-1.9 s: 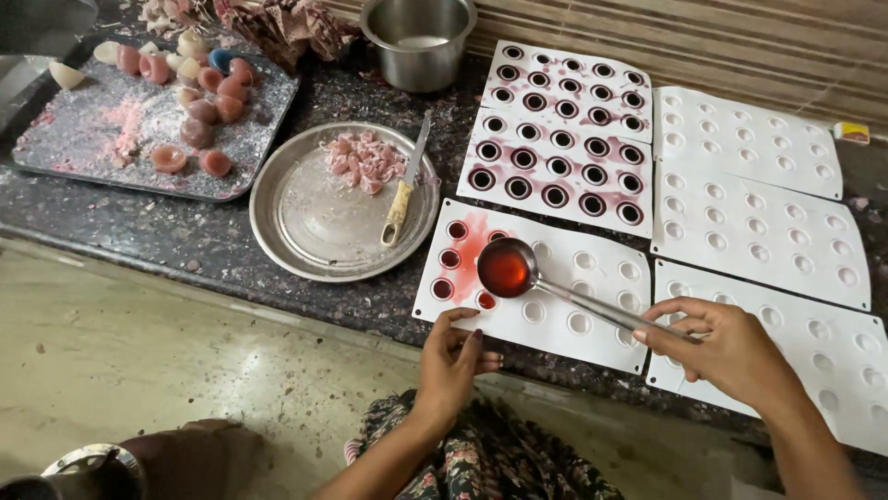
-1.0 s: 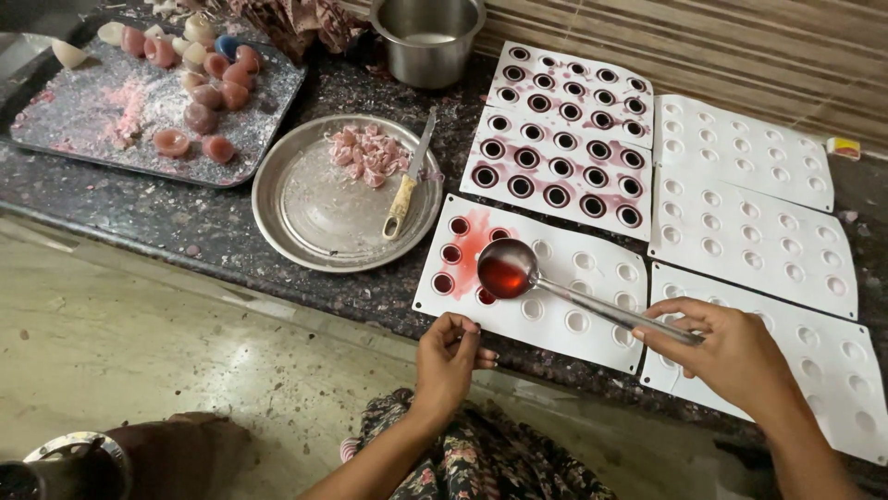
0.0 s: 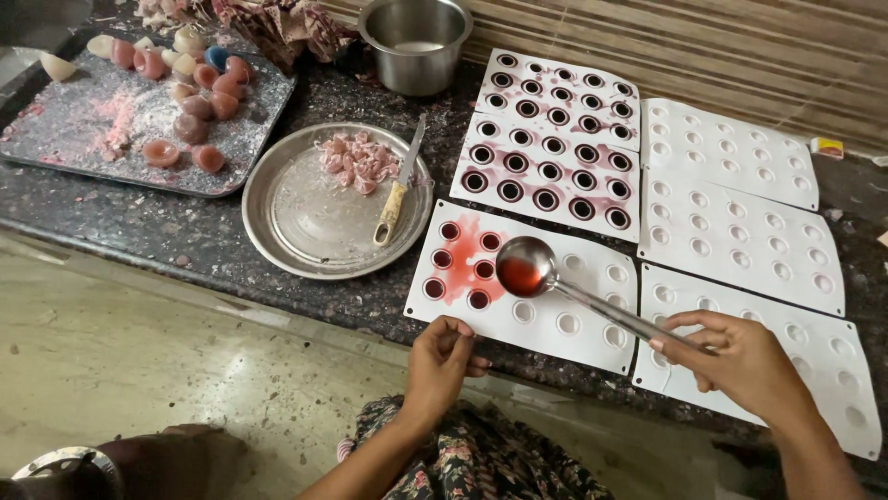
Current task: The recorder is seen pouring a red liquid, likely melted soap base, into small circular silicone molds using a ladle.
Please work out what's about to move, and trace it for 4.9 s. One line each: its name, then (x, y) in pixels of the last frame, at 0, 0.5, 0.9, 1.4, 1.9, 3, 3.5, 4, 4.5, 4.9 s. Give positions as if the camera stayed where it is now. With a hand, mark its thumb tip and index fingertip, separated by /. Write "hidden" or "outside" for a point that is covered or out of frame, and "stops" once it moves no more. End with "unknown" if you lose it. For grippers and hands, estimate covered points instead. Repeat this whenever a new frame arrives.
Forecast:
steel ladle: (588, 300) (621, 295) (620, 286) (610, 286) (611, 286) (256, 415) (125, 488) (435, 375) (546, 254) (542, 242)
left hand: (467, 333)/(469, 334) (501, 342)/(508, 329) (508, 343)/(512, 326) (533, 350)/(523, 308) (531, 348)/(523, 310) outside/(224, 493) outside (290, 464)/(303, 449) (447, 348)/(433, 327) (445, 328)/(430, 320)
right hand: (658, 342)/(661, 334) (680, 342)/(695, 330) (682, 342)/(693, 329) (675, 344)/(694, 330) (679, 343)/(697, 330) (320, 451)/(326, 420) outside/(201, 483) (470, 448)/(489, 421) (601, 297)/(616, 279) (594, 274)/(604, 258)

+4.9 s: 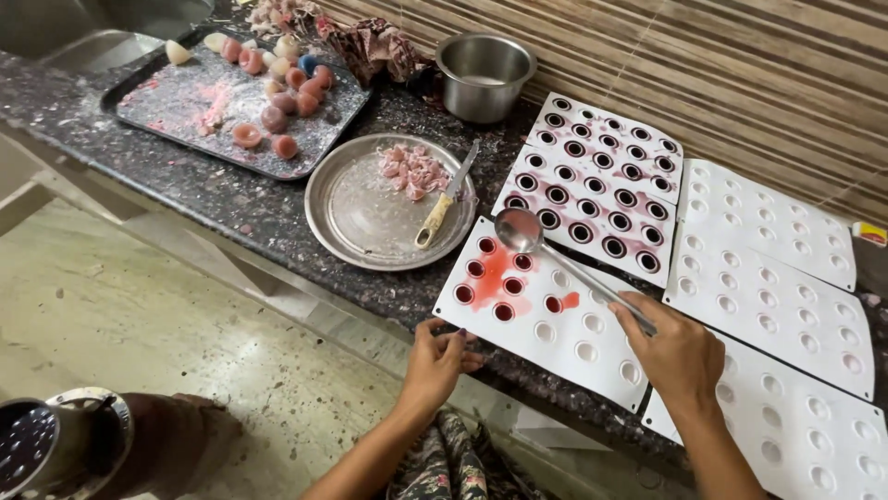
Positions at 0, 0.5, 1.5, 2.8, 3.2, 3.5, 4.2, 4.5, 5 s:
steel ladle: (570, 268) (569, 273) (551, 308) (612, 321) (613, 318) (604, 325) (570, 258) (561, 274) (550, 298)
left hand: (460, 332)/(447, 323) (456, 328)/(438, 311) (452, 322)/(438, 309) (528, 340)/(528, 311) (527, 334)/(531, 306) (505, 329)/(512, 300) (440, 291)/(435, 266) (435, 290)/(435, 269) (442, 284)/(438, 267)
right hand: (616, 309)/(629, 296) (614, 315)/(627, 303) (597, 353)/(609, 340) (654, 383)/(666, 372) (663, 383)/(684, 374) (662, 396)/(677, 387) (617, 301)/(629, 291) (612, 321)/(626, 311) (599, 344)/(611, 327)

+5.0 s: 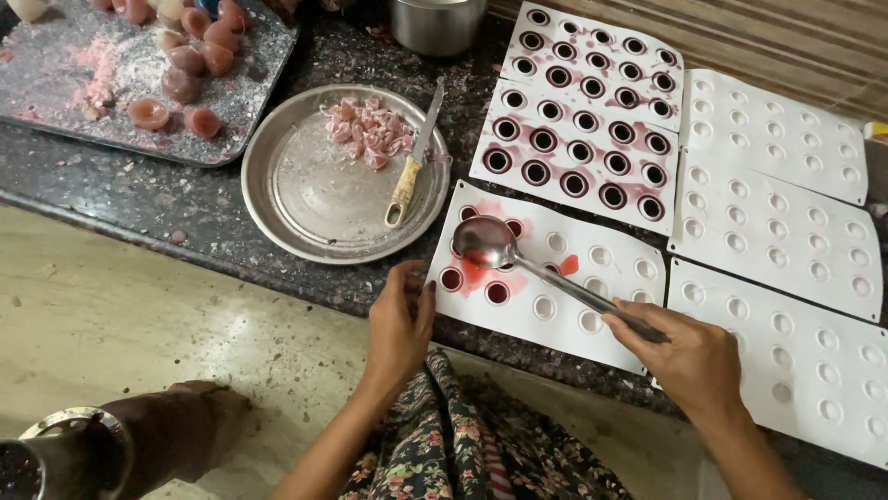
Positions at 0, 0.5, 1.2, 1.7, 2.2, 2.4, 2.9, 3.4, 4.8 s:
steel ladle: (551, 278) (548, 295) (625, 304) (630, 311) (620, 302) (585, 271) (557, 259) (554, 299) (642, 278)
left hand: (430, 285)/(421, 265) (431, 281)/(420, 264) (432, 277)/(419, 262) (432, 278)/(421, 263) (435, 274)/(424, 261) (433, 273)/(426, 264) (435, 278)/(433, 271) (438, 280)/(438, 273) (448, 251)/(439, 230)
right hand: (612, 322)/(622, 301) (618, 345)/(625, 330) (684, 370)/(688, 352) (687, 375)/(710, 362) (690, 374)/(709, 367) (662, 332)/(678, 325) (621, 313)/(634, 301) (611, 359)/(627, 344) (676, 353)/(690, 332)

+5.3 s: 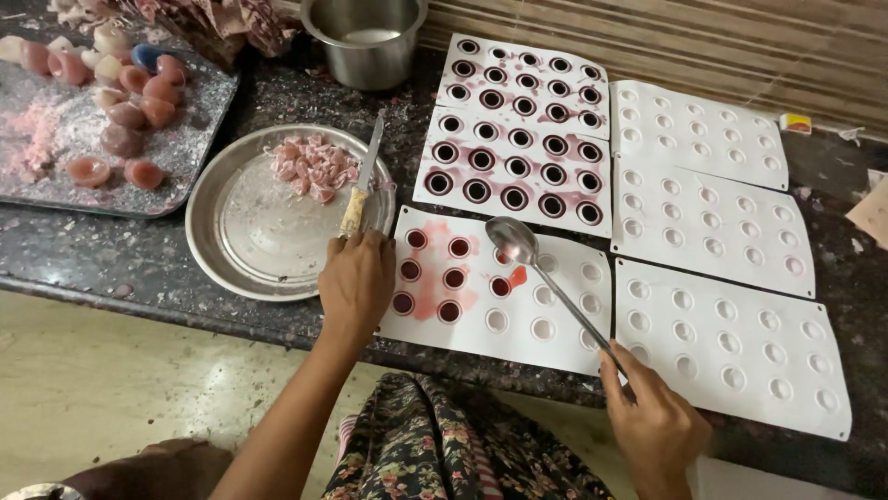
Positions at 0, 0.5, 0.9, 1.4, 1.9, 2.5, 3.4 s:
steel ladle: (561, 296) (564, 293) (572, 296) (608, 303) (625, 233) (642, 221) (654, 219)
left hand: (389, 243)/(379, 246) (393, 243)/(385, 246) (390, 244)/(381, 246) (392, 287)/(383, 280) (393, 278)/(386, 282) (397, 259)/(391, 261) (392, 260)/(388, 260)
right hand: (610, 360)/(625, 348) (609, 359)/(624, 345) (620, 364)/(635, 350) (648, 365)/(665, 354) (617, 310)/(635, 315) (615, 299)/(634, 305) (622, 301)/(641, 303)

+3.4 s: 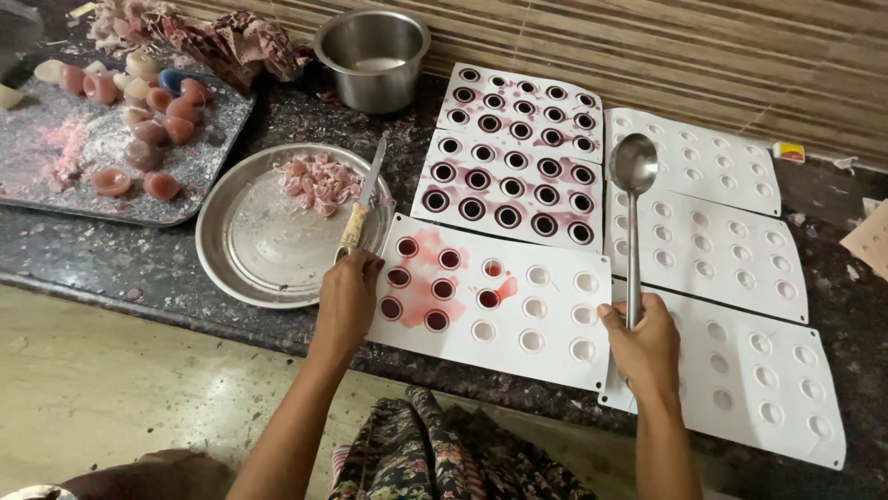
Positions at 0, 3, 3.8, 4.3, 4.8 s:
steel ladle: (633, 231) outside outside outside outside
left hand: (377, 262)/(374, 263) outside outside outside outside
right hand: (602, 310)/(621, 313) outside outside outside outside

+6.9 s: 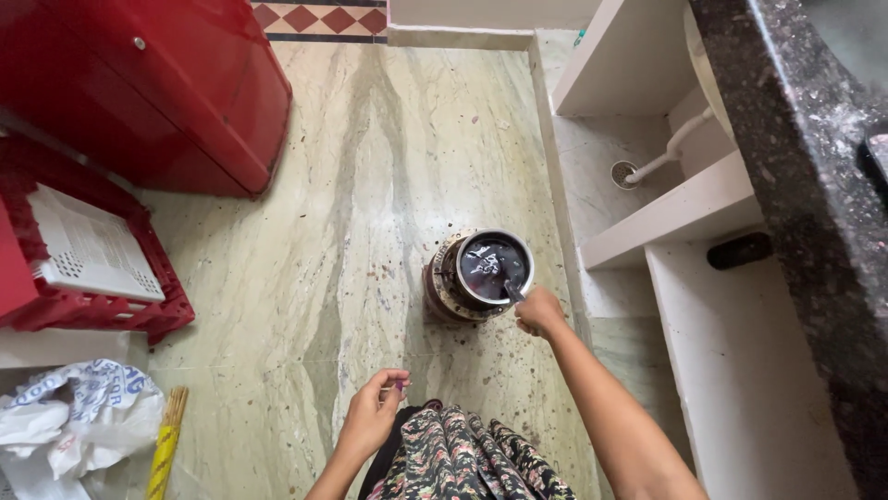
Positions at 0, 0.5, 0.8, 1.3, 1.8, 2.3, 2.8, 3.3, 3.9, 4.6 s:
steel ladle: (511, 290) (507, 297) (516, 294) (503, 299) (522, 297) (515, 302) (521, 316) (527, 322) (581, 350) outside
left hand: (395, 388)/(404, 375) (399, 384)/(409, 371) (403, 384)/(412, 370) (402, 384)/(412, 371) (402, 386)/(411, 373) (404, 388)/(414, 376) (411, 389)/(423, 376) (415, 388)/(426, 376) (457, 401)/(469, 389) outside
right hand: (522, 310)/(524, 318) (522, 321)/(520, 329) (535, 327)/(535, 334) (538, 335)/(535, 329) (542, 334)/(545, 326) (531, 342)/(530, 346) (532, 360)/(540, 353) (540, 370)/(545, 361) (596, 414)/(596, 404) outside

